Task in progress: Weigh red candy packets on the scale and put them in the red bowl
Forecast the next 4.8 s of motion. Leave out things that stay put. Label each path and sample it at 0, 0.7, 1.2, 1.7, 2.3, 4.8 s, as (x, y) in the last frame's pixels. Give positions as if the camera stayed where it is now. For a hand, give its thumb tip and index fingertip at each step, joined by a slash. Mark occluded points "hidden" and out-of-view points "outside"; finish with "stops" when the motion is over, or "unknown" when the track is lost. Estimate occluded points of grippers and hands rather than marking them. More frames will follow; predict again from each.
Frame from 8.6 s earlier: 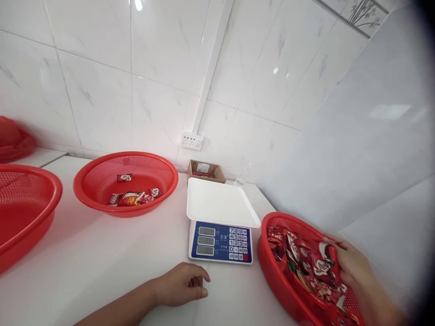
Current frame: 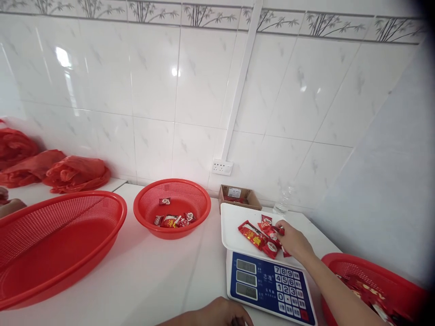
dark red candy packet: hidden hidden hidden hidden (284, 244) (274, 237)

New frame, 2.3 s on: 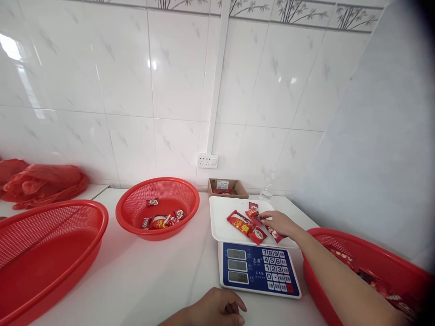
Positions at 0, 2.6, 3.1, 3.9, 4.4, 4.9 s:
dark red candy packet: (269, 229) (260, 224) stops
red candy packet with white label: hidden hidden (358, 280) (280, 225) (249, 221) (251, 242)
right hand: (263, 219)/(258, 218) (363, 270)/(367, 278) (358, 284)/(365, 288) (281, 215)/(281, 220) (250, 212)/(251, 216) (243, 225)/(242, 232)

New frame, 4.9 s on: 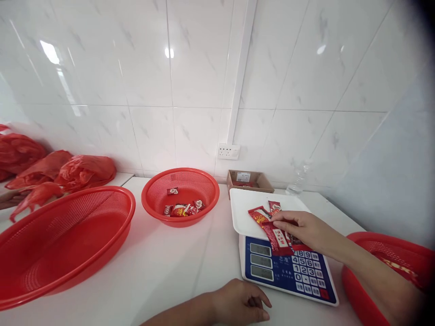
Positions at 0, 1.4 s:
red candy packet with white label: (281, 239) (309, 231)
right hand: (272, 221)/(269, 228) (291, 206)/(286, 199)

